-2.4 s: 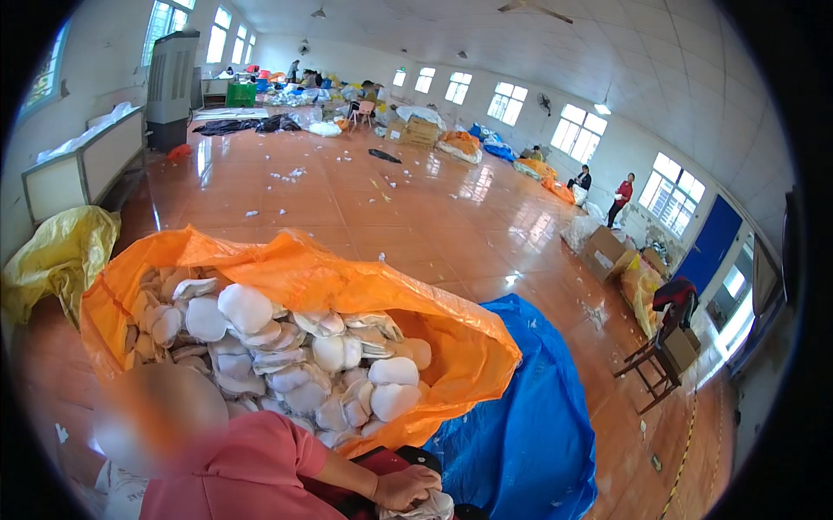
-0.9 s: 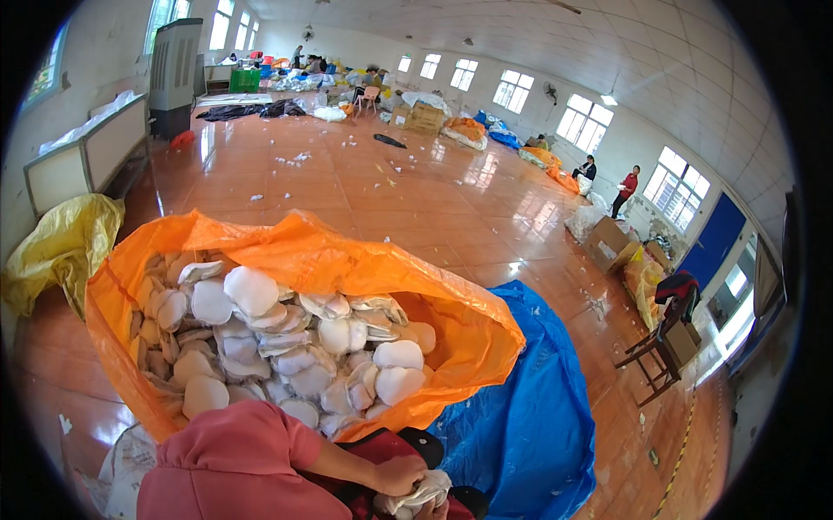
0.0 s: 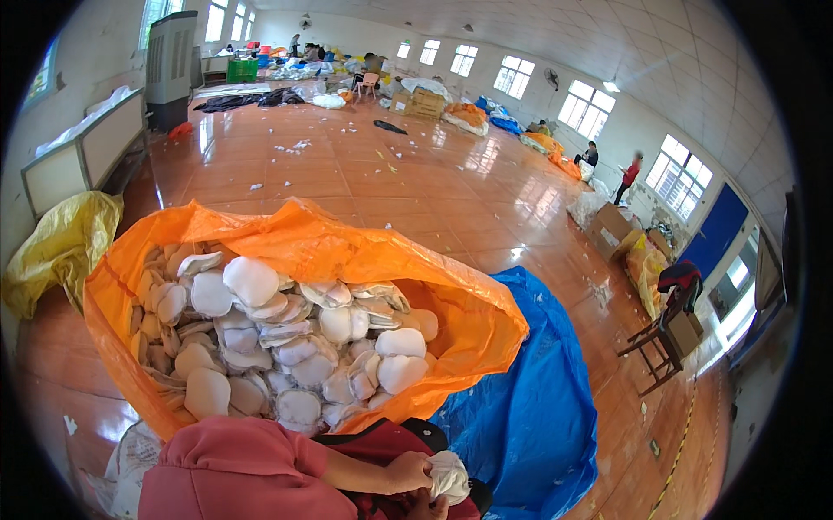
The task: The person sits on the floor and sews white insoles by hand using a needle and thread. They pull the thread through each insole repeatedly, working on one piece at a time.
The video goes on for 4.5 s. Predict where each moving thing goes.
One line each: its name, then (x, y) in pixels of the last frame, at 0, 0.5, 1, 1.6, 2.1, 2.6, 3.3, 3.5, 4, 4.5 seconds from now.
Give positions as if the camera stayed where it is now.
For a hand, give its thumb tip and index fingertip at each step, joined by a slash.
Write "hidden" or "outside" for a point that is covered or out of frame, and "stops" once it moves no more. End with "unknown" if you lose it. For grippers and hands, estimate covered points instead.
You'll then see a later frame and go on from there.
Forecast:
white fabric insole piece: (448, 477) (435, 475) (436, 476) (431, 476) (423, 484) (412, 489) (400, 507) (398, 511) (399, 518) outside
left hand: (431, 485)/(425, 482) (419, 483)/(421, 474) (419, 487)/(417, 476) (421, 484)/(414, 477) (405, 487)/(403, 480) (392, 498)/(392, 490) (388, 516)/(399, 494) (389, 519)/(402, 498) outside/(414, 514) (401, 518)/(421, 519)
right hand: (422, 490)/(422, 496) (417, 491)/(418, 499) (413, 488)/(438, 487) (413, 490)/(420, 487) (399, 494)/(408, 496) (404, 503)/(428, 485) (410, 517)/(417, 504) (406, 519)/(415, 510) outside outside

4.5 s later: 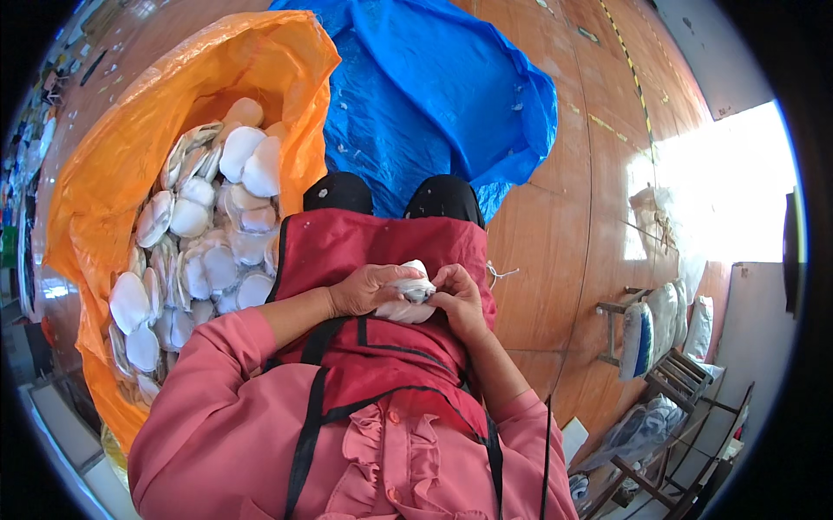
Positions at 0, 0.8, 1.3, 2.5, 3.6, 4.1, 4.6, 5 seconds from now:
white fabric insole piece: (409, 295) (408, 309) (408, 311) (423, 276) (425, 308) (432, 310) (438, 301) (432, 304)
left hand: (403, 297)/(421, 276) (422, 286)/(419, 284) (419, 286)/(422, 285) (411, 277)/(422, 252) (440, 303)/(438, 280) (437, 309)/(436, 284) (439, 295)/(432, 280) (432, 300)/(422, 288)
right hand: (429, 300)/(437, 281) (431, 304)/(439, 283) (432, 305)/(436, 298) (441, 282)/(442, 261) (445, 299)/(453, 284) (448, 304)/(450, 285) (442, 293)/(454, 279) (434, 296)/(448, 280)

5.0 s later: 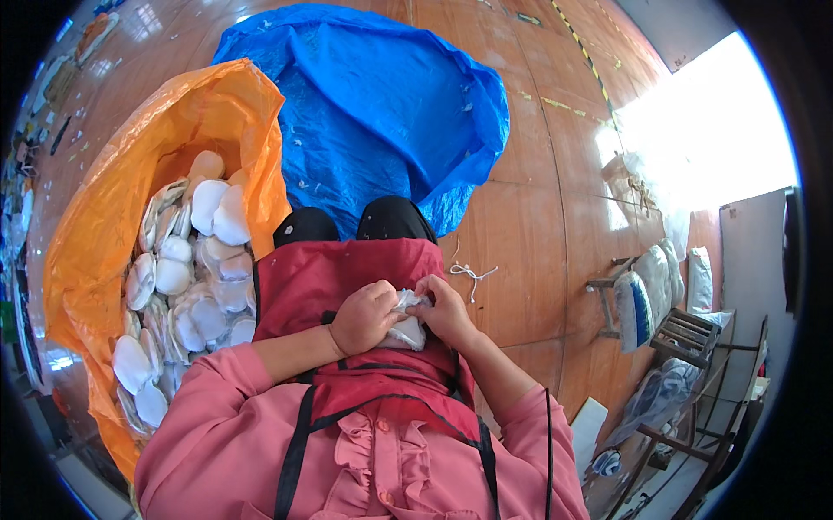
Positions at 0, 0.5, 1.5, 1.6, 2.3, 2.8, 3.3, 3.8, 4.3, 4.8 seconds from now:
white fabric insole piece: (406, 321) (404, 320) (412, 308) (412, 308) (409, 298) (417, 303) (427, 322) (428, 321) (419, 302) (416, 295)
left hand: (404, 317)/(392, 308) (408, 318)/(392, 297) (409, 339)/(410, 331) (411, 339)/(414, 332) (424, 342)/(435, 332) (407, 337)/(412, 330) (424, 327)/(441, 294) (420, 312)/(420, 304) (415, 295)/(413, 283) (415, 287)/(414, 275)
right hand: (408, 312)/(419, 295) (412, 312)/(423, 299) (438, 322)/(434, 295) (438, 311)/(436, 292) (432, 293)/(440, 290) (436, 301)/(435, 302) (441, 304)/(445, 304) (442, 297)/(439, 298) (432, 304)/(440, 287) (427, 298)/(437, 280)

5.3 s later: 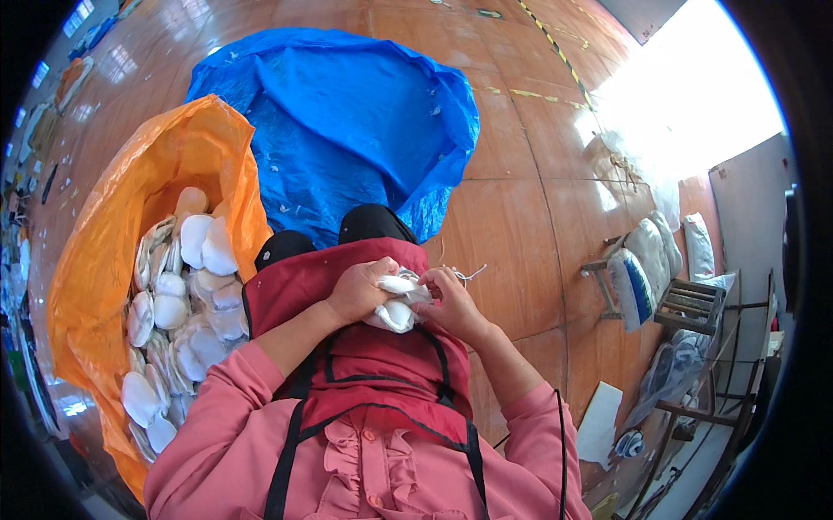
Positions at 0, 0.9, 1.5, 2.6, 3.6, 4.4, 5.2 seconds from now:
white fabric insole piece: (398, 300) (410, 310) (415, 320) (399, 327) (397, 327) (412, 336) (391, 313)
left hand: (399, 290)/(397, 277) (398, 297)/(398, 277) (403, 318)/(413, 297) (402, 313)/(396, 295) (399, 318)/(393, 309) (430, 327)/(423, 304) (396, 295)/(391, 281)
right hand: (415, 308)/(423, 281) (415, 298)/(425, 284) (417, 308)/(425, 286) (416, 313)/(419, 294) (416, 322)/(424, 309) (433, 315)/(447, 310) (414, 298)/(414, 289)

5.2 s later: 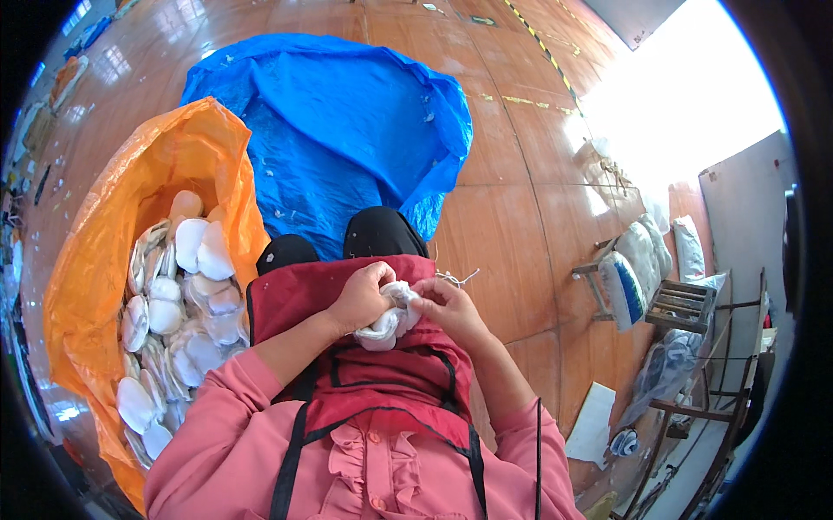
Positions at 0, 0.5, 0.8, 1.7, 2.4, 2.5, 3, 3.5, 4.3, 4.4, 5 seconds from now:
white fabric insole piece: (389, 317) (385, 329) (399, 329) (391, 336) (391, 330) (390, 330) (399, 329) (398, 330) (394, 329) (395, 329) (399, 320)
left hand: (394, 300)/(388, 285) (396, 318)/(385, 306) (408, 323)/(400, 302) (407, 346)/(399, 322) (393, 321)/(391, 306) (395, 326)/(392, 309) (395, 329)/(390, 315) (397, 326)/(391, 316) (395, 335)/(392, 315) (396, 334)/(392, 315) (398, 315)/(392, 302)
right hand: (412, 302)/(411, 293) (409, 335)/(410, 318) (417, 335)/(422, 310) (400, 338)/(402, 313) (407, 327)/(410, 309) (405, 327)/(413, 310) (406, 336)/(411, 324) (406, 339)/(409, 330) (410, 334)/(414, 322) (411, 333)/(415, 322) (405, 321)/(411, 320)

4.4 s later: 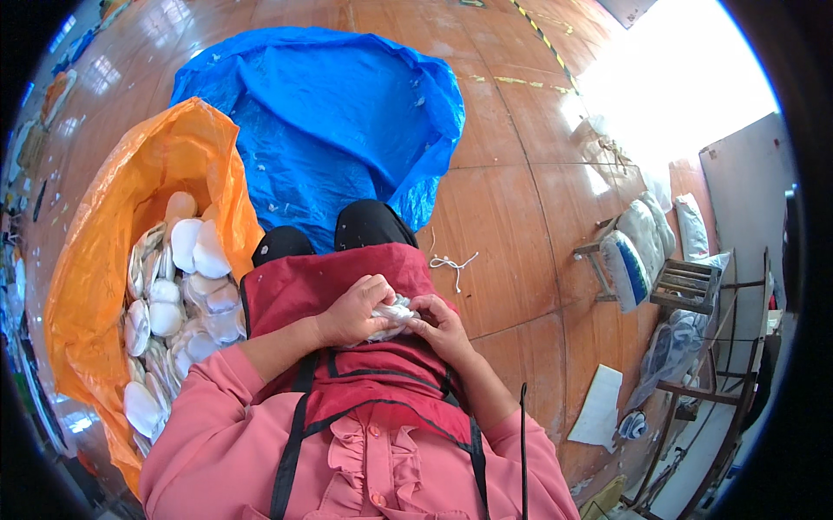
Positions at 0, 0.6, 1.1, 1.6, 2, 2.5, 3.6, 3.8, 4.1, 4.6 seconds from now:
white fabric insole piece: (391, 318) (394, 309) (398, 318) (407, 318) (402, 317) (399, 317) (406, 313) stops
left hand: (392, 324)/(386, 304) (393, 304)/(386, 291) (396, 314)/(388, 300) (406, 308)/(410, 296) (396, 314)/(397, 308) (399, 303)/(387, 287) (401, 304)/(389, 288) (401, 304)/(390, 288) (397, 306)/(393, 292) (394, 319)/(391, 312)
right hand: (407, 322)/(411, 310) (401, 310)/(407, 309) (405, 309)/(397, 291) (414, 287)/(408, 288) (410, 287)/(411, 289) (404, 285)/(408, 289) (417, 302)/(422, 299) (417, 303)/(425, 311) (416, 294)/(419, 313) (408, 284)/(415, 302)

